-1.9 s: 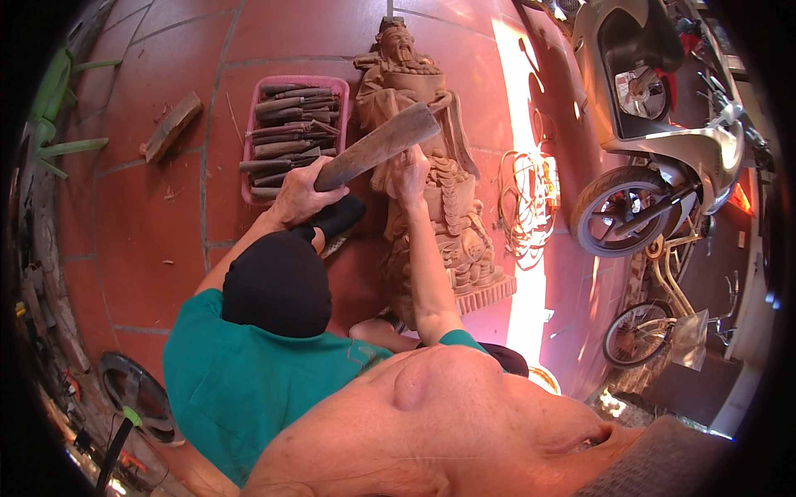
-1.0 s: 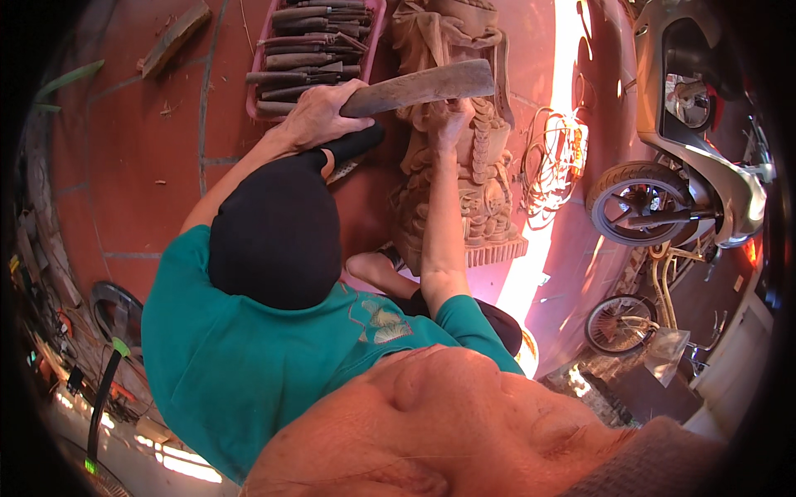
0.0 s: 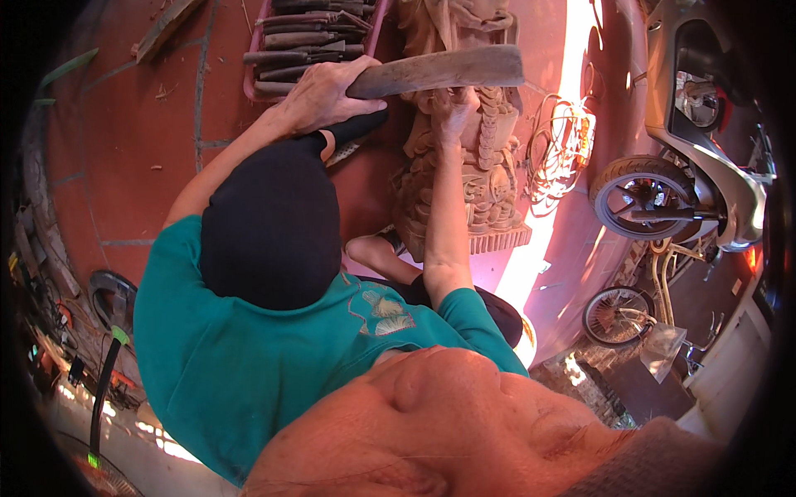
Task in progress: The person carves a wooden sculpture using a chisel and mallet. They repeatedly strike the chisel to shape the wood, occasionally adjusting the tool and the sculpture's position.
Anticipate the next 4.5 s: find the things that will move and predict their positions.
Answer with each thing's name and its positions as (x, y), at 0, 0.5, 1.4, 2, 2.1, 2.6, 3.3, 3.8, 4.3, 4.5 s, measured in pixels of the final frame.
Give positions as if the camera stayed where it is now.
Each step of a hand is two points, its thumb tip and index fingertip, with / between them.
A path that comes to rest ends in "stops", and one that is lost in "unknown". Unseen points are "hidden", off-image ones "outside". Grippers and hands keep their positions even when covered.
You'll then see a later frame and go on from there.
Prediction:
long wooden mallet: (433, 71) (428, 49) (419, 41) (430, 87) (425, 88) (421, 83) (403, 51) (386, 47) stops
black-handled chisel: hidden (454, 78) (444, 90) (438, 99) (436, 100) (431, 106) (454, 99) (550, 141) (542, 147) (538, 146)
left hand: (383, 103)/(381, 68) (383, 98)/(377, 65) (376, 94)/(371, 61) (369, 110)/(376, 77) (369, 111)/(376, 76) (365, 114)/(371, 77) (364, 97)/(360, 70) (363, 95)/(354, 70) (364, 98)/(354, 78) (364, 98)/(355, 78)
right hand: (437, 76)/(446, 70) (431, 77)/(445, 67) (422, 83)/(437, 80) (410, 94)/(419, 90) (408, 93)/(417, 89) (405, 95)/(417, 85) (426, 88)/(433, 87) (562, 137)/(557, 134) (552, 146)/(548, 142) (543, 142)/(546, 141)

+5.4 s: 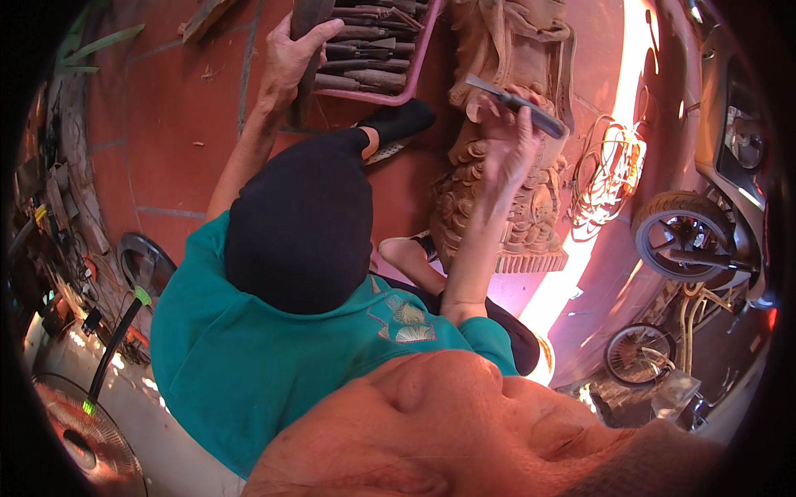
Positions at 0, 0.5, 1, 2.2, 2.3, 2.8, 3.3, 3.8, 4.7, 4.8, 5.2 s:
long wooden mallet: (310, 31) (299, 42) (289, 57) (309, 44) (310, 43) (304, 45) (305, 39) (325, 28) (394, 43) stops
black-handled chisel: (517, 103) (442, 87) (440, 82) (355, 59) (355, 59) (355, 59) (355, 59) (355, 59) hidden hidden hidden
brown wooden-handled chisel: hidden hidden hidden (388, 82) (388, 82) (373, 80) (371, 81) (480, 82) (525, 59) (519, 58) (506, 52)
left hand: (335, 26)/(323, 24) (323, 28)/(314, 29) (317, 22)/(311, 17) (333, 41)/(323, 43) (333, 40)/(323, 42) (327, 38)/(316, 40) (327, 38)/(316, 39) (347, 42)/(337, 42) (394, 79)/(383, 53) stops
right hand: (525, 110)/(532, 96) (454, 97)/(469, 73) (427, 91)/(442, 70) (337, 90)/(342, 80) (336, 90)/(340, 78) (330, 88)/(330, 77) (333, 89)/(335, 81) (461, 82)/(479, 58) (514, 65)/(528, 51) (511, 67)/(523, 50) (501, 62)/(514, 32)

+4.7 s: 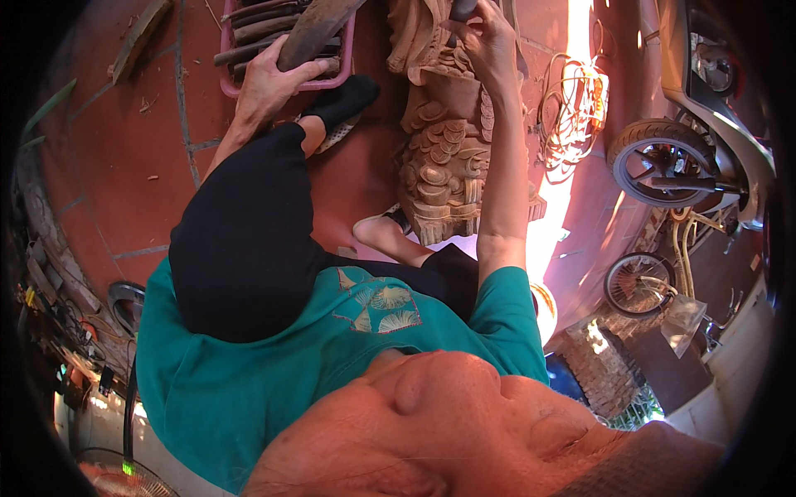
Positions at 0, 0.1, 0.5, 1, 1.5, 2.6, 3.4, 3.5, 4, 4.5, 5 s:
long wooden mallet: (317, 25) (318, 24) (316, 25) (319, 25) (339, 27) (340, 27) (342, 30) (344, 30) (350, 29) (359, 29) (368, 27)
brown wooden-handled chisel: (461, 11) (455, 11) (440, 7) (440, 8) (425, 10) (431, 17) (433, 20) (430, 21) (433, 17) (449, 23) (449, 22)
left hand: (324, 62)/(309, 39) (325, 61)/(310, 38) (323, 61)/(310, 38) (327, 62)/(317, 26) (335, 69)/(327, 36) (340, 70)/(330, 37) (334, 72)/(331, 33) (336, 74)/(334, 38) (340, 74)/(335, 40) (353, 74)/(346, 32) (358, 73)/(346, 38)
right hand: (450, 19)/(462, 2) (447, 21)/(457, 2) (436, 18)/outside (432, 23)/outside (424, 24)/outside (432, 31)/(427, 8) (434, 37)/(428, 13) (430, 35)/(425, 10) (432, 30)/(430, 5) (445, 35)/(437, 14) (445, 38)/(440, 21)

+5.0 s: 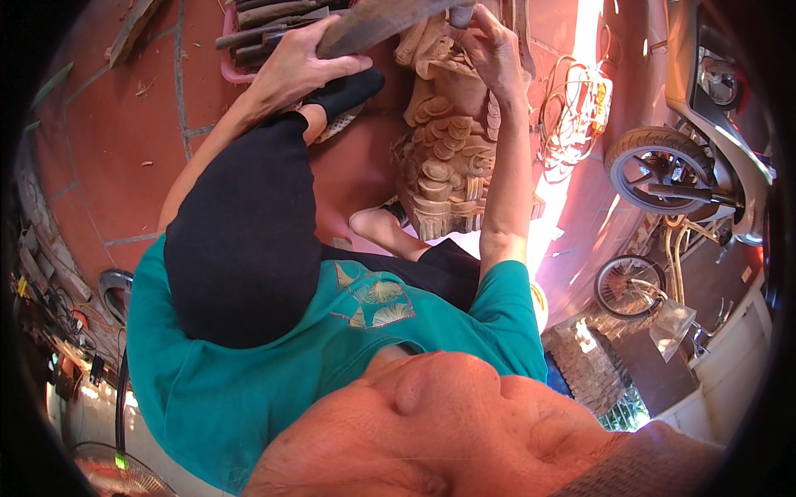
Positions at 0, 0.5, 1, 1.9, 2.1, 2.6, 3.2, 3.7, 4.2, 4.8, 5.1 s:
long wooden mallet: (379, 17) (357, 16) (358, 18) (339, 19) (356, 17) (365, 21) (385, 20) (358, 19) (361, 16) (382, 15) (378, 17)
brown wooden-handled chisel: (460, 17) (481, 24) (459, 20) (430, 13) (436, 13) (458, 19) (457, 22) (469, 26) (443, 16) (449, 21) (494, 31)
left hand: (367, 63)/(355, 27) (357, 55)/(348, 22) (353, 58)/(345, 22) (343, 59)/(336, 30) (346, 62)/(342, 36) (353, 65)/(346, 26) (357, 64)/(358, 24) (349, 55)/(341, 18) (360, 52)/(354, 13) (365, 59)/(362, 33) (366, 58)/(362, 24)
right hand: (456, 34)/(452, 16) (467, 35)/(471, 16) (453, 33)/(451, 9) (428, 28)/(423, 1) (439, 26)/(437, 4) (459, 30)/(452, 14) (458, 31)/(453, 16) (462, 39)/(467, 20) (439, 29)/(439, 1) (441, 35)/(448, 14) (475, 37)/(483, 20)

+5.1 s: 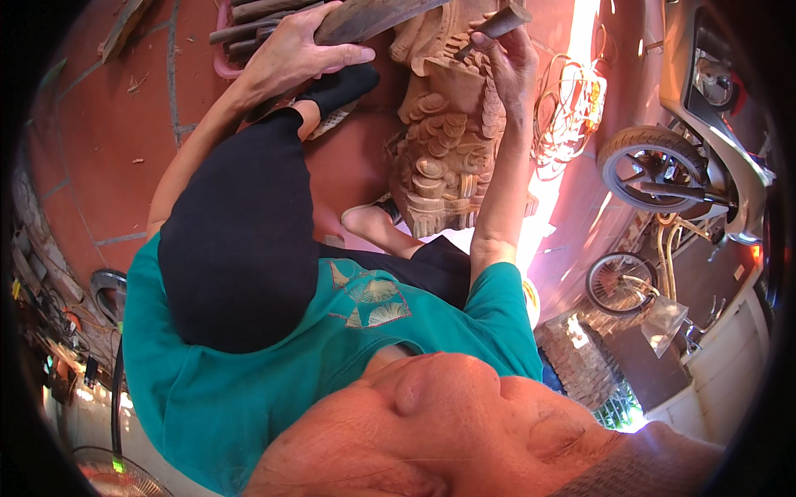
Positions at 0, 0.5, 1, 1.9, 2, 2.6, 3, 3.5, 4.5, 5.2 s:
long wooden mallet: (374, 12) (421, 18) (424, 15) (376, 16) (378, 16) (407, 13) (418, 13) (393, 15) (437, 19) (399, 16)
brown wooden-handled chisel: (491, 29) (477, 32) (493, 33) (495, 37) (493, 35) (471, 24) (471, 29) (513, 44) (484, 36) (477, 32)
left hand: (362, 53)/(358, 19) (374, 66)/(371, 32) (369, 61)/(366, 29) (365, 61)/(356, 29) (364, 61)/(355, 29) (367, 66)/(368, 29) (370, 62)/(369, 26) (370, 63)/(367, 33) (383, 70)/(384, 37) (380, 65)/(383, 27)
right hand: (472, 33)/(480, 17) (459, 36)/(467, 19) (475, 38)/(487, 22) (468, 36)/(495, 33) (463, 38)/(492, 30) (448, 31)/(471, 10) (448, 35)/(471, 15) (491, 42)/(508, 32) (464, 42)/(478, 24) (457, 42)/(474, 21)

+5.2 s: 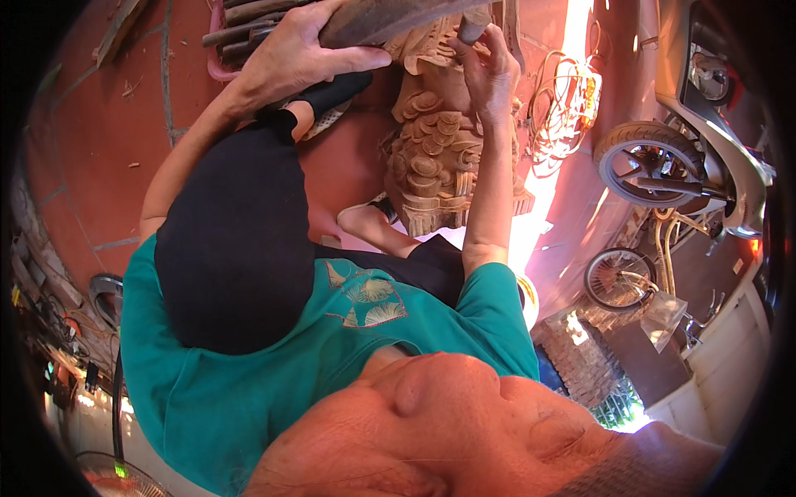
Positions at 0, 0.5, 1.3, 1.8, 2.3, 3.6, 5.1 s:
long wooden mallet: (392, 15) (386, 15) (382, 17) (447, 14) (481, 20) (389, 10) (398, 10)
brown wooden-handled chisel: (470, 30) (529, 54) (491, 35) (495, 35) (478, 44) (441, 21) (503, 27)
left hand: (373, 64)/(375, 26) (366, 59)/(358, 33) (369, 58)/(361, 33) (395, 57)/(390, 12) (397, 70)/(392, 15) (374, 46)/(371, 9) (374, 56)/(372, 30)
right hand: (450, 40)/(468, 19) (512, 48)/(533, 39) (472, 39)/(487, 21) (474, 39)/(486, 23) (466, 37)/(479, 27) (453, 33)/(457, 8) (489, 32)/(500, 15)

